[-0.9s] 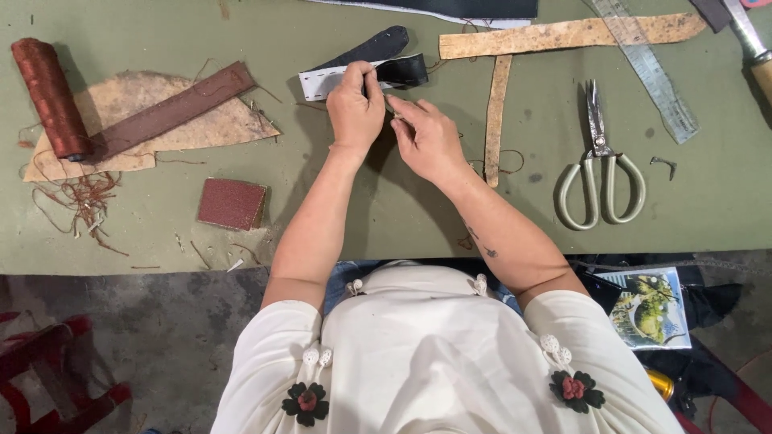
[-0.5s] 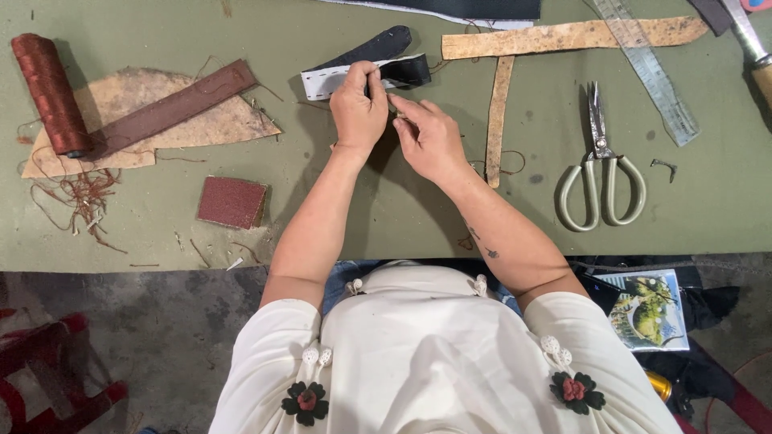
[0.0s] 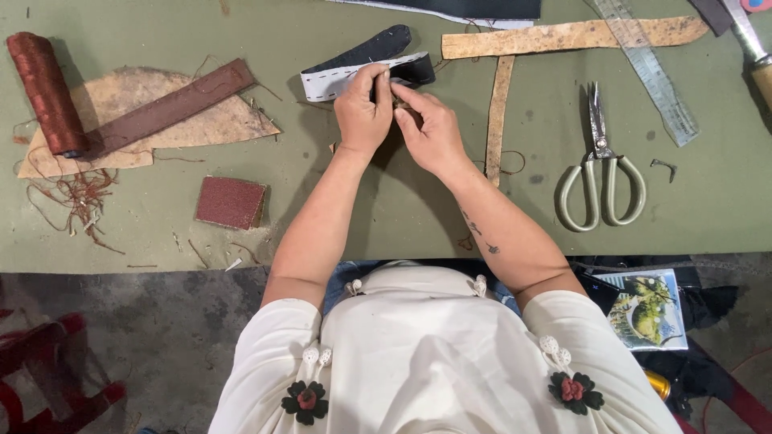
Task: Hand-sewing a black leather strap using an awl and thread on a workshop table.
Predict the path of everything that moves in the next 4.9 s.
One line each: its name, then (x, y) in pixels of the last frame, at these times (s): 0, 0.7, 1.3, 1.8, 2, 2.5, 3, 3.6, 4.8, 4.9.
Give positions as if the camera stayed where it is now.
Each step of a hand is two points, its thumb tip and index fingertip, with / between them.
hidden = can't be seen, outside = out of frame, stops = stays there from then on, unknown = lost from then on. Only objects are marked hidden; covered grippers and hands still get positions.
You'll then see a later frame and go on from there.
black leather strap with white backing: (381, 70) (370, 69) (375, 72) (379, 76) (378, 77) (371, 77) (373, 70) (366, 74) stops
awl with wooden handle: (401, 102) (402, 92) (405, 95) (417, 85) (415, 89) (407, 93) (404, 95) (402, 100) (398, 108) (396, 109)
long brown sewing thread: hidden hidden (366, 73) (279, 133) (248, 158) (290, 158) stops
left hand: (382, 76)/(387, 70) (375, 73)/(399, 61) (350, 72)/(354, 56) (175, 208)/(167, 191) (106, 238)/(101, 224) (259, 143)/(253, 135) (374, 85)/(383, 85) (358, 76)/(365, 80) (372, 83)/(375, 85) (371, 80)/(373, 83)
right hand: (400, 113)/(393, 85) (396, 105)/(396, 79) (402, 104)/(400, 84) (414, 97)/(413, 76) (413, 98)/(413, 79) (404, 104)/(401, 88) (407, 106)/(396, 83) (400, 111)/(396, 90) (392, 117)/(399, 104) (391, 117)/(394, 104)

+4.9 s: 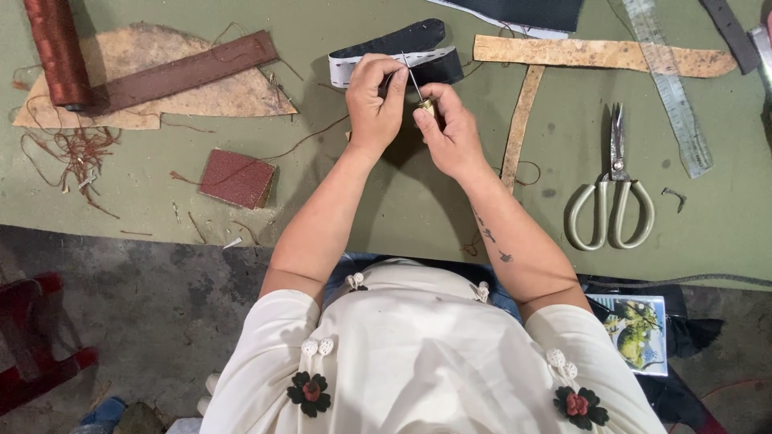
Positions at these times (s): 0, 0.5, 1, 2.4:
awl with wooden handle: (423, 102) (420, 102) (419, 103) (452, 96)
left hand: (404, 69)/(404, 72) (396, 66)/(398, 76) (389, 62)/(391, 73) (420, 86)/(424, 83)
right hand: (418, 110)/(421, 97) (416, 114)/(416, 83) (416, 117)/(414, 85) (431, 102)/(441, 97)

